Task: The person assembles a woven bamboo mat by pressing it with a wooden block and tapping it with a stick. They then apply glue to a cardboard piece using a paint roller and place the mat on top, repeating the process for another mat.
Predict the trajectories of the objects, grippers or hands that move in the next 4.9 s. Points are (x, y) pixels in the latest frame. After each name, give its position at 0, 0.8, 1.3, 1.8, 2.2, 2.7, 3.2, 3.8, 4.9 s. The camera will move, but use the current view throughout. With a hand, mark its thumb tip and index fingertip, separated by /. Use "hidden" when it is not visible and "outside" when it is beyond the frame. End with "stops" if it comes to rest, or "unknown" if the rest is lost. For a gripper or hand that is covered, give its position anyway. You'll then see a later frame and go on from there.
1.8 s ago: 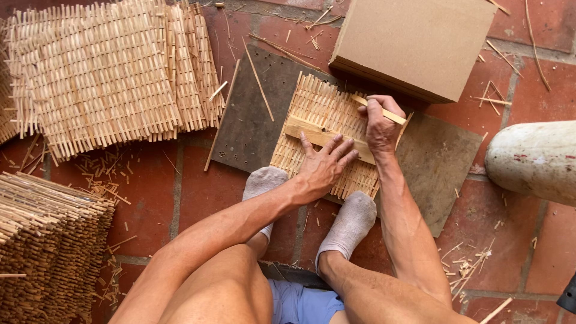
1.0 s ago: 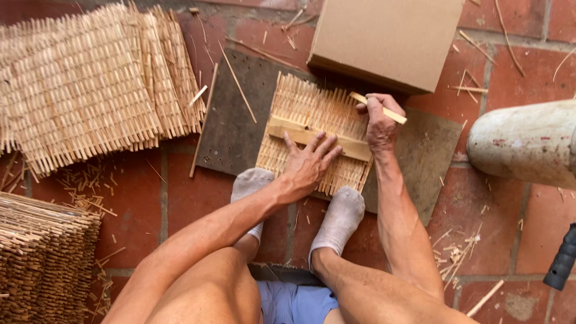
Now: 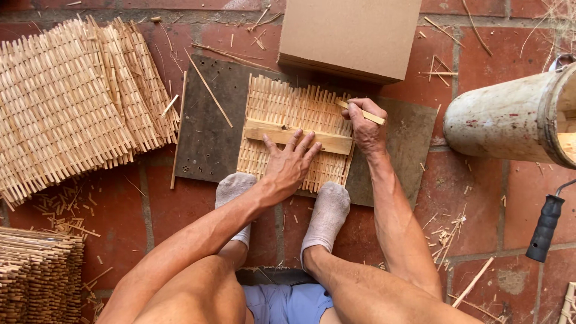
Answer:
flat bamboo tapping stick: (362, 112) (371, 113) (340, 100) (342, 104) (332, 102) (380, 143) (302, 86) (326, 82) hidden
thin bamboo strip: hidden hidden hidden hidden hidden hidden hidden (298, 110) (297, 72)
left hand: (303, 162)/(319, 141) (304, 161)/(317, 140) (307, 164)/(319, 139) (308, 161)/(321, 140) (309, 163)/(322, 139) (309, 163)/(321, 140) (313, 165)/(324, 139) (321, 164)/(329, 137) (308, 162)/(321, 139)
right hand: (353, 103)/(349, 102) (364, 105)/(359, 106) (331, 94)/(327, 93) (332, 96)/(327, 100) (323, 95)/(318, 97) (371, 132)/(366, 132) (299, 92)/(302, 96) (308, 97)/(308, 100) (362, 93)/(350, 92)

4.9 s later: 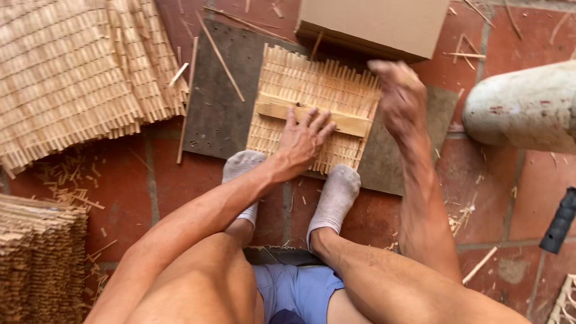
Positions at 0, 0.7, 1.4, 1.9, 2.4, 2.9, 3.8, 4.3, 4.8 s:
flat bamboo tapping stick: hidden (396, 190) (339, 200) (337, 194) (322, 187) (322, 187) (302, 185) (279, 182) (273, 180)
left hand: (317, 145)/(333, 122) (313, 134)/(330, 117) (312, 137)/(329, 115) (303, 139)/(325, 108) (302, 121)/(325, 110) (295, 126)/(324, 114) (267, 125)/(295, 107) (276, 119)/(298, 109) (278, 115)/(298, 111)
right hand: (384, 74)/(369, 73) (382, 210)/(399, 183) (346, 85)/(358, 75) (349, 88)/(357, 75) (338, 120)/(342, 104) (318, 201)/(320, 183) (295, 198)/(298, 182) (274, 197)/(274, 184) (265, 192)/(263, 188)

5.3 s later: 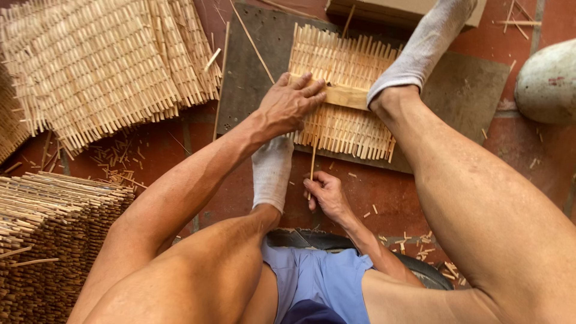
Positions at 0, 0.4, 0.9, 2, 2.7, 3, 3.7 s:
flat bamboo tapping stick: (312, 167) (313, 170) (292, 162) (321, 178) (348, 184) (353, 181) (367, 184)
left hand: (301, 115)/(326, 90) (311, 103)/(325, 93) (309, 101)/(325, 93) (313, 134)/(318, 90) (340, 145)/(336, 89) stops
right hand: (304, 178)/(301, 176) (304, 181)/(301, 180) (283, 169)/(283, 178) (315, 189)/(311, 191) (343, 197)/(337, 195) (348, 191)/(341, 190) (362, 193)/(356, 191)

